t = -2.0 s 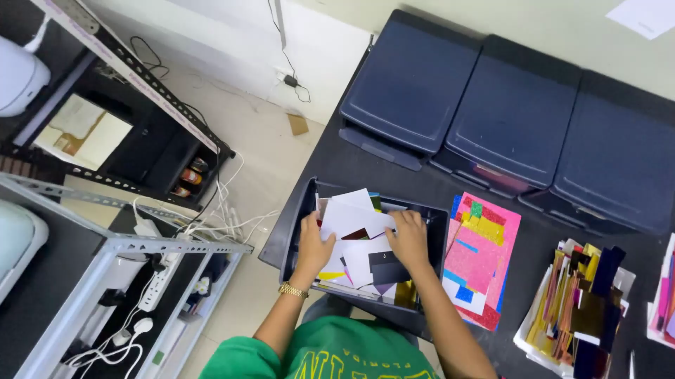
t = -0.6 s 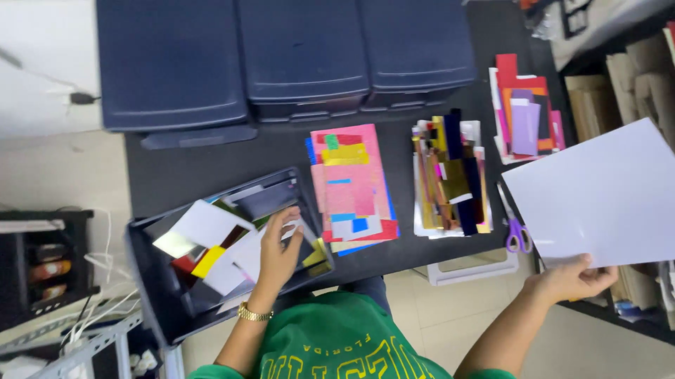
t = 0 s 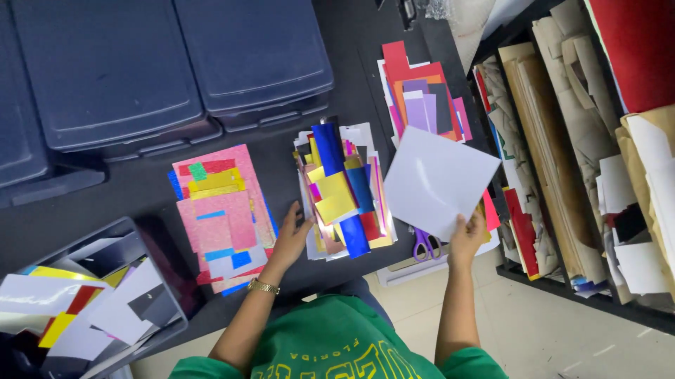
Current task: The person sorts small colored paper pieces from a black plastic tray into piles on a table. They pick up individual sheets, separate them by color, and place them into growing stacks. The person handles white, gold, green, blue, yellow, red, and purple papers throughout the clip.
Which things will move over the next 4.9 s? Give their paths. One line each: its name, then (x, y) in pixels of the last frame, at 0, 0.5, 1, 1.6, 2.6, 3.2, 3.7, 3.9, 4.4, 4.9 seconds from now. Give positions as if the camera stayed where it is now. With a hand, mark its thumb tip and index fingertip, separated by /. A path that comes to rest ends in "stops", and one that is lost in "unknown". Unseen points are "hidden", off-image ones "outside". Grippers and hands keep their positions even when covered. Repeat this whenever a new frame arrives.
large glossy white sheet: (439, 184) (396, 183) (389, 176) (388, 174) (370, 160) hidden hidden hidden hidden hidden
long glossy white sheet: (44, 295) (44, 295) (44, 295) (44, 295) (44, 295) (44, 295) (58, 285) (68, 284) (9, 346) (249, 201)
left hand: (315, 218)/(297, 204) (329, 215)/(305, 203) (326, 216)/(304, 202) (295, 203)/(291, 175) (300, 200)/(291, 175) (275, 227)/(252, 201) (81, 279)/(21, 296) (59, 286)/(18, 292) outside (31, 313)/(22, 317)
right hand: (464, 214)/(470, 206) (418, 196)/(418, 186) (404, 190)/(404, 178) (392, 179)/(392, 161) (356, 181)/(362, 171) (394, 178)/(394, 175) (282, 190)/(275, 184) (164, 250)/(155, 244) (76, 325)/(58, 292) (280, 239)/(289, 231)

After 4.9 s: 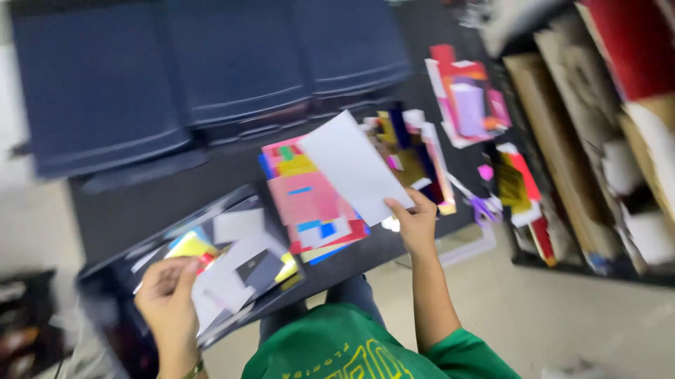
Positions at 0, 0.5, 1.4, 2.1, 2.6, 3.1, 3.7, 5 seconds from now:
long glossy white sheet: (355, 168) (514, 172) (587, 152) (511, 187) stops
stack of white, black and purple cards: hidden hidden hidden hidden hidden (228, 286) (151, 313) (196, 279)
left hand: (195, 260)/(189, 263) (313, 193)/(315, 190) (346, 183)/(347, 179) (259, 256)/(260, 249) (196, 316)/(168, 297) (182, 304)/(185, 291) (111, 351)/(74, 334) (170, 304)/(172, 287)
right hand: (387, 199)/(392, 193) (538, 222)/(537, 206) (608, 189)/(625, 181) unknown

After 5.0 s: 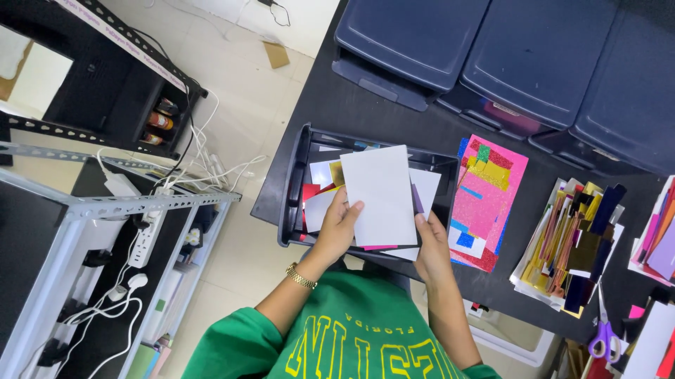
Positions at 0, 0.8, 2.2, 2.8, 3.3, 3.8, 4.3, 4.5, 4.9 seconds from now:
stack of white, black and purple cards: (379, 197) (367, 218) (374, 219) (365, 220) (382, 218) (371, 224) (372, 231) (367, 233) (363, 231)
left hand: (360, 201)/(365, 190) (357, 202)/(372, 197) (353, 198)/(361, 190) (336, 202)/(340, 192) (361, 205)/(367, 206) (360, 203)/(369, 203) (352, 204)/(359, 203) (350, 215)/(358, 220) (352, 218)/(359, 215)
right hand: (419, 214)/(415, 202) (408, 235)/(406, 211) (367, 258)/(379, 225) (363, 264)/(369, 228) (380, 244)/(382, 225) (366, 251)/(372, 226) (378, 251)/(374, 230) (386, 247)/(378, 230) (380, 262)/(369, 243)

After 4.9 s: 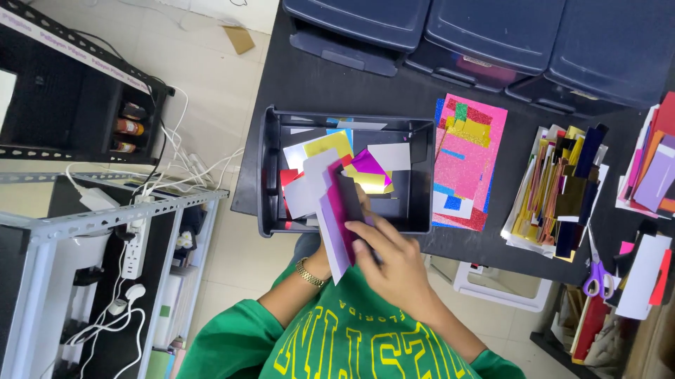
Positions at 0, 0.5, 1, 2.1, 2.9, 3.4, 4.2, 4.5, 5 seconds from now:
stack of white, black and purple cards: (337, 214) (338, 212) (385, 191) outside (662, 171) stops
white rectangular card: (301, 196) (301, 196) (301, 196) (301, 196) (301, 196) (317, 187) (392, 200) (461, 245) (535, 268)
left hand: (333, 200)/(340, 196) (333, 196)/(335, 181) (377, 189)/(346, 158) (450, 211)/(440, 186) (329, 216)/(301, 198) (292, 197)/(293, 180) (378, 215)/(358, 228) (433, 213)/(432, 221) (523, 234)/(503, 240)
right hand: (360, 242)/(345, 225) (353, 247)/(347, 230) (422, 214)/(428, 178) outside unknown

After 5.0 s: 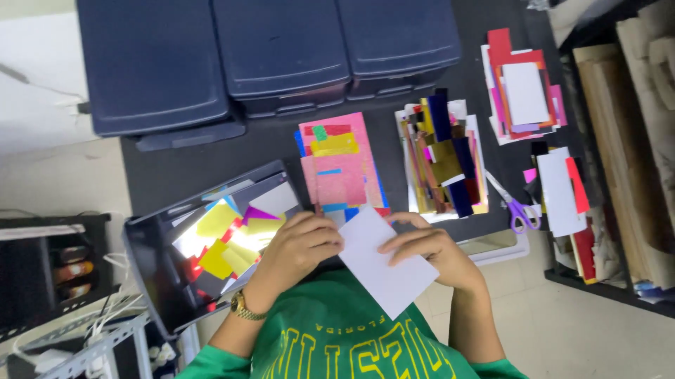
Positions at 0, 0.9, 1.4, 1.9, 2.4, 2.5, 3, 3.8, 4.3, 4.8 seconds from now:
white rectangular card: (385, 262) (558, 205) hidden hidden hidden hidden hidden hidden hidden hidden
small gold and red foil cards: hidden hidden (236, 253) (236, 253) (235, 251) (225, 255) (210, 316) (194, 335) (171, 296) (186, 294)
long gold foil strip: hidden hidden hidden hidden hidden hidden (232, 261) (225, 237) (231, 233) (230, 247)
left hand: (344, 243)/(339, 253) (327, 234)/(328, 228) (221, 244)/(192, 232) (232, 249)/(205, 220) (231, 259)/(224, 238) (223, 264)/(215, 242) (203, 299)/(212, 287) (171, 335)/(208, 301) (179, 289)/(181, 268) (218, 293)/(213, 273)
right hand: (390, 267)/(391, 266) (572, 184)/(580, 181) unknown

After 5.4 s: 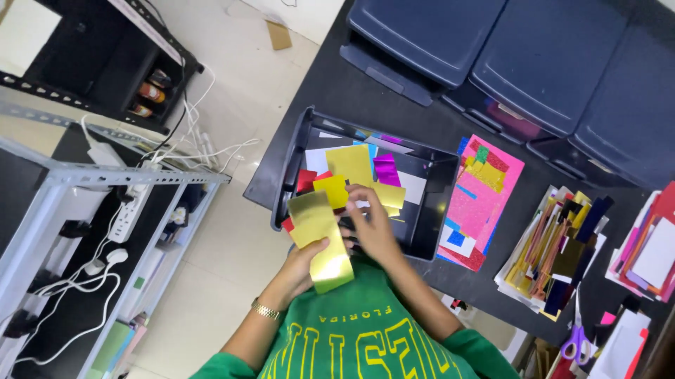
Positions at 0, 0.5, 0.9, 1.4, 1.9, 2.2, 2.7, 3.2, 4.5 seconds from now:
long gold foil strip: (321, 241) (329, 247) (337, 248) (327, 228) (298, 213) (311, 249) (302, 228) (296, 210) (357, 218)
small magenta and gold foil pieces: (387, 181) (382, 178) (381, 178) (391, 192) (290, 216) (302, 242) (292, 225) (286, 207) (349, 213)
wide gold and silver foil sheets: (345, 165) (345, 165) (345, 165) (345, 165) (345, 165) (346, 163) (373, 169) (405, 172) (399, 221)
left hand: (335, 237)/(336, 229) (338, 262)/(353, 248) (341, 265)/(338, 247) (323, 242)/(315, 214) (309, 226)/(288, 205) (315, 257)/(303, 230) (311, 253)/(303, 227) (305, 235)/(289, 209) (344, 226)/(344, 206)
right hand: (349, 204)/(352, 198) (380, 199)/(388, 180) (381, 193)/(392, 165) (388, 200)/(390, 187) (346, 209)/(347, 190) (347, 179)/(371, 166) (401, 168)/(397, 163) (444, 171)/(444, 160) (417, 227)/(427, 225)

